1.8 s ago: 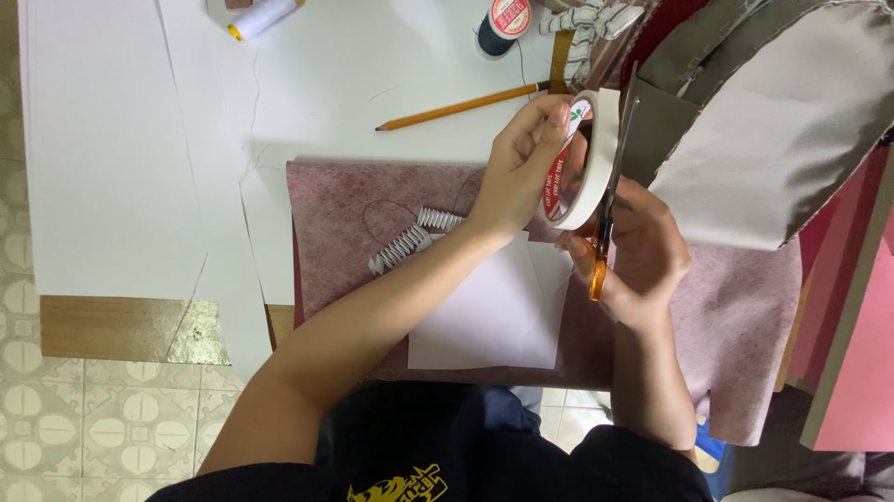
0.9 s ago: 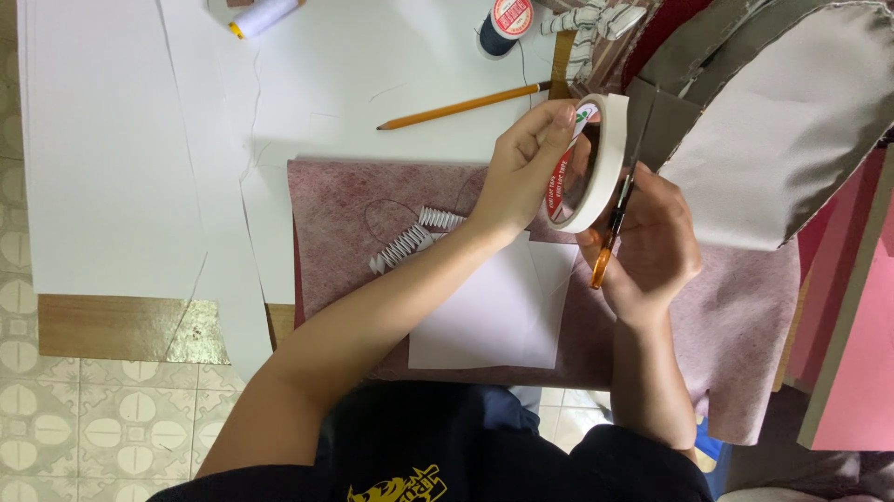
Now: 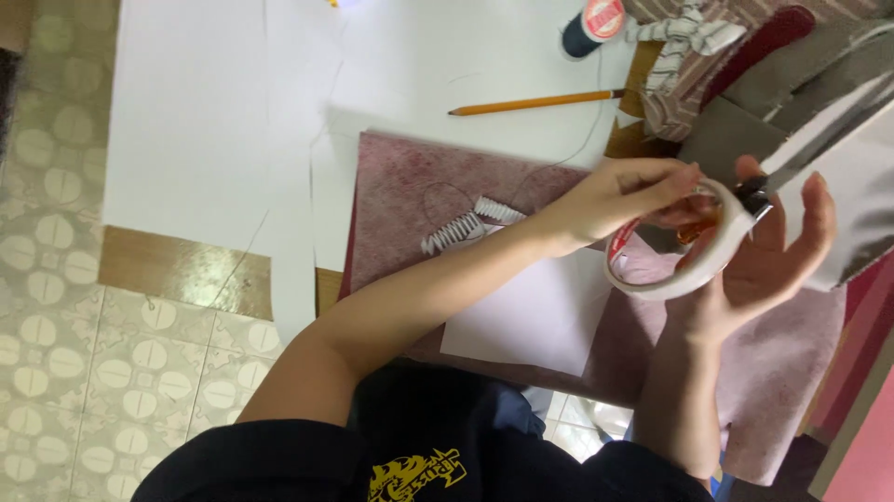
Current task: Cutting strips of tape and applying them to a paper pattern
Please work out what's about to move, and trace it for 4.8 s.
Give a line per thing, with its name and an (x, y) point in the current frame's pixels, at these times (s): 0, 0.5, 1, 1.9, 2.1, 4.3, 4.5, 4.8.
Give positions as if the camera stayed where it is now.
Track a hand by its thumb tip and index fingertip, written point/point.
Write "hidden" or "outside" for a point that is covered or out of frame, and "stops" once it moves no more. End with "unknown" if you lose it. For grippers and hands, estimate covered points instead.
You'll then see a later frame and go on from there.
white double-sided tape roll: (676, 240) (649, 232) (649, 227) (629, 232) (624, 218) outside outside outside
orange-handled scissors: (765, 190) (733, 183) (726, 188) (705, 180) (695, 171) outside outside outside
left hand: (692, 177)/(717, 199) (685, 174)/(725, 175) (682, 170)/(716, 181) (658, 179)/(683, 187) (657, 169)/(685, 181) outside outside outside
right hand: (698, 218)/(812, 191) (679, 218)/(756, 179) (665, 219)/(751, 183) (664, 225)/(765, 178) (652, 234)/(723, 173) outside outside outside

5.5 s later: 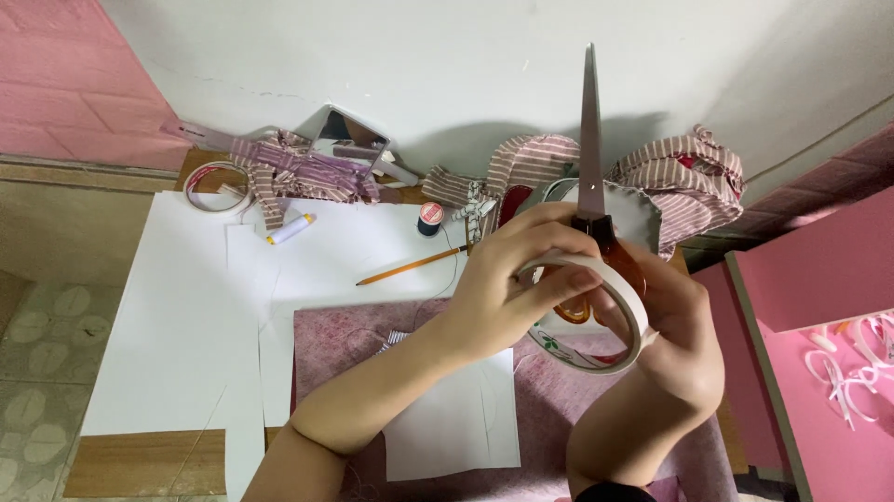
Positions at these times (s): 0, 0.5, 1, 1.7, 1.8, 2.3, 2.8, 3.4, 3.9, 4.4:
white double-sided tape roll: (584, 311) (560, 254) (553, 230) (542, 212) (542, 215) (544, 231) (542, 230) (551, 233) (538, 253) (502, 259)
orange-handled scissors: (592, 215) (643, 197) (706, 194) (711, 220) (698, 223) (675, 214) (658, 227) (676, 247) (654, 260) (597, 270)
left hand: (592, 274)/(595, 259) (567, 229)/(570, 216) (546, 207)/(542, 202) (533, 195)/(532, 190) (530, 194)/(532, 187) (542, 199)/(543, 207) (544, 204)/(541, 205) (550, 215)/(550, 203) (531, 199)/(541, 197) (510, 188)/(520, 199)
right hand: (597, 296)/(583, 259) (640, 251)/(661, 191) (743, 271)/(694, 207) (661, 279)/(728, 197) (642, 272)/(703, 193) (615, 258)/(652, 203) (598, 271)/(630, 219) (594, 256)/(637, 225) (598, 258)/(645, 223) (621, 283)/(621, 221)

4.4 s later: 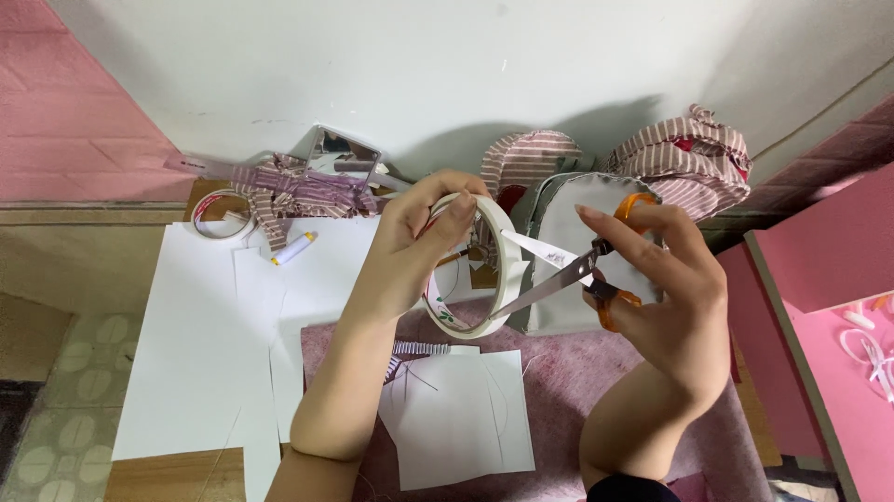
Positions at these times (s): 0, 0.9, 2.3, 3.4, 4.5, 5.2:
white double-sided tape roll: (471, 266) (477, 267) (547, 252) (544, 258) (578, 259) (534, 338)
orange-handled scissors: (578, 268) (575, 261) (717, 269) (715, 293) (747, 293) (694, 263)
left hand: (469, 197)/(486, 205) (473, 203)/(487, 208) (518, 237)/(524, 209) (513, 247)/(531, 228) (512, 217)/(533, 261) (557, 250)/(593, 261)
right hand: (608, 279)/(595, 217) (569, 268)/(590, 214) (602, 279)/(673, 276) (591, 285)/(665, 290) (629, 301)/(708, 290) (602, 274)/(657, 275)

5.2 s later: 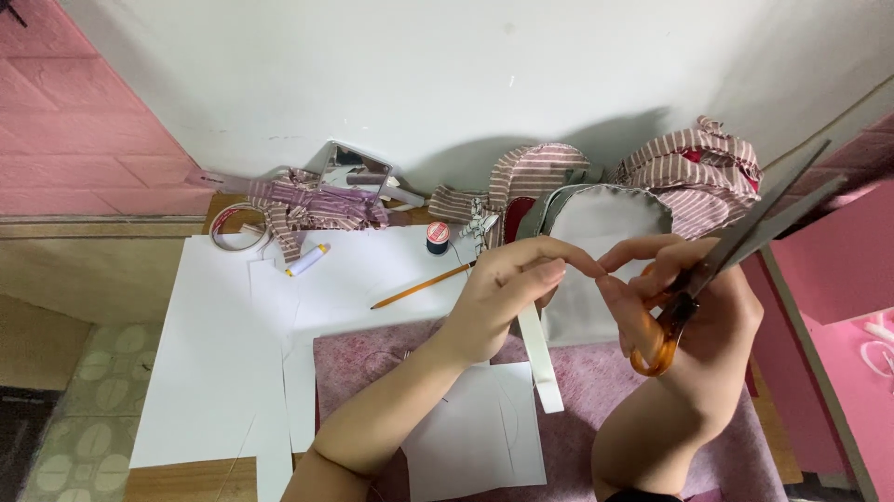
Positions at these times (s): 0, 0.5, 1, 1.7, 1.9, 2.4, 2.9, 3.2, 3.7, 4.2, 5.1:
white double-sided tape roll: (539, 351) (548, 380) (535, 368) (525, 367) (526, 368) (528, 370) (527, 367) (534, 364) (545, 367) (546, 369) (461, 261)
orange-handled scissors: (698, 276) (722, 289) (700, 280) (685, 290) (684, 296) (686, 302) (677, 313) (674, 309) (674, 323) (681, 329) (589, 340)
left hand: (562, 263)/(597, 274) (581, 301)/(620, 296) (562, 291)/(596, 290) (544, 288)/(578, 300) (546, 291)/(580, 304) (551, 303)/(586, 311) (550, 308)/(584, 315) (549, 306)/(580, 310) (557, 314)/(582, 321) (559, 321)/(583, 324) (401, 250)/(422, 257)
right hand: (607, 288)/(662, 289) (633, 308)/(684, 309) (609, 303)/(659, 305) (588, 314)/(642, 311) (590, 316)/(646, 319) (598, 318)/(653, 324) (594, 328)/(642, 335) (586, 325)/(643, 335) (586, 331)/(640, 335) (591, 335)/(643, 340) (549, 389)/(576, 363)

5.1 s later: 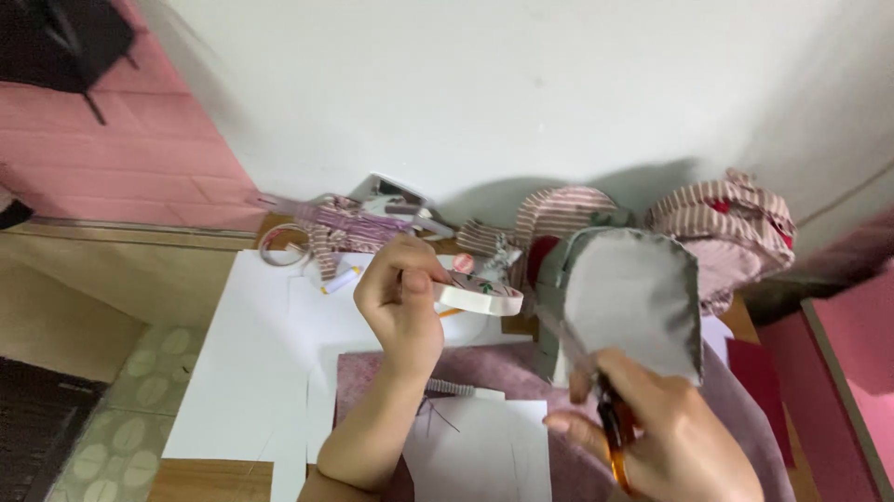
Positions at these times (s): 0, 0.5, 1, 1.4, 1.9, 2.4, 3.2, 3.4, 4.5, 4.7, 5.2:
white double-sided tape roll: (472, 291) (449, 281) (459, 284) (472, 284) (478, 283) (477, 283) (482, 284) (481, 285) (494, 290) stops
orange-handled scissors: (598, 382) (577, 374) (582, 387) (570, 395) (575, 389) (571, 395) (566, 401) (569, 397) (594, 385) (594, 387) (578, 404)
left hand: (417, 276)/(438, 284) (409, 265)/(425, 271) (451, 337)/(446, 306) (476, 364)/(466, 325) (481, 367)/(471, 327) (481, 369)/(471, 328) (483, 369)/(472, 326) (483, 369)/(472, 328) (512, 374)/(483, 327) (518, 376)/(486, 327) (518, 370)/(488, 320)
right hand: (554, 427)/(583, 403) (550, 406)/(581, 378) (550, 406)/(584, 388) (547, 410)/(566, 383) (545, 412)/(572, 382) (542, 415)/(567, 383) (542, 429)/(562, 383) (535, 424)/(553, 378) (548, 415)/(576, 375) (549, 421)/(572, 378) (546, 443)/(565, 388)

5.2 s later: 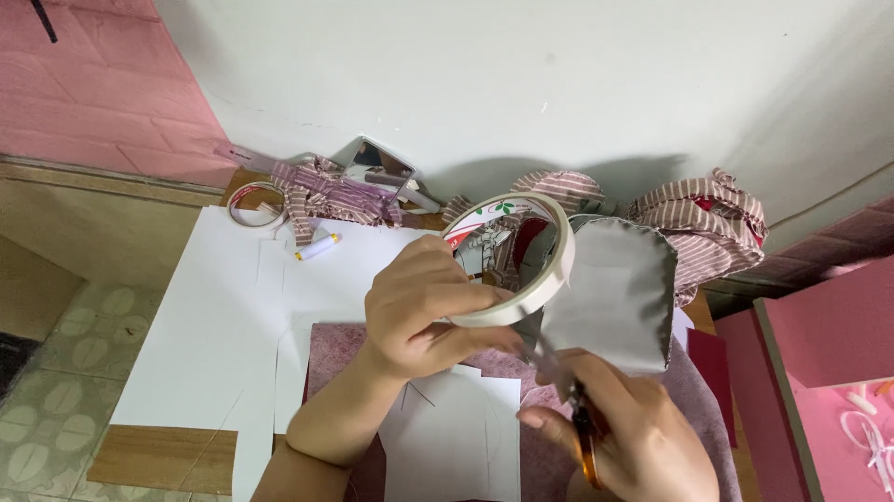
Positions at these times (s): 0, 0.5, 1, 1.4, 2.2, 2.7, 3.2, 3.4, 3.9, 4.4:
white double-sided tape roll: (506, 259) (498, 257) (516, 269) (523, 279) (515, 269) (501, 262) (466, 242) (444, 231) (447, 236) (460, 263)
orange-handled scissors: (564, 382) (572, 378) (577, 368) (580, 364) (601, 364) (616, 350) (614, 349) (594, 357) (584, 351) (586, 349)
left hand: (521, 347)/(494, 294) (493, 318)/(476, 279) (480, 280)/(484, 270) (482, 282)/(486, 277) (438, 244)/(465, 251) (412, 225)/(456, 250) (364, 219)/(418, 232) (343, 218)/(394, 232) (352, 265)/(390, 261) (377, 320)/(402, 293)
right hand: (530, 420)/(553, 366) (538, 417)/(573, 399) (542, 400)/(583, 378) (547, 396)/(584, 374) (560, 390)/(588, 365) (565, 391)/(602, 359) (556, 390)/(594, 321) (550, 386)/(591, 338) (544, 386)/(573, 338) (551, 371)/(579, 333)

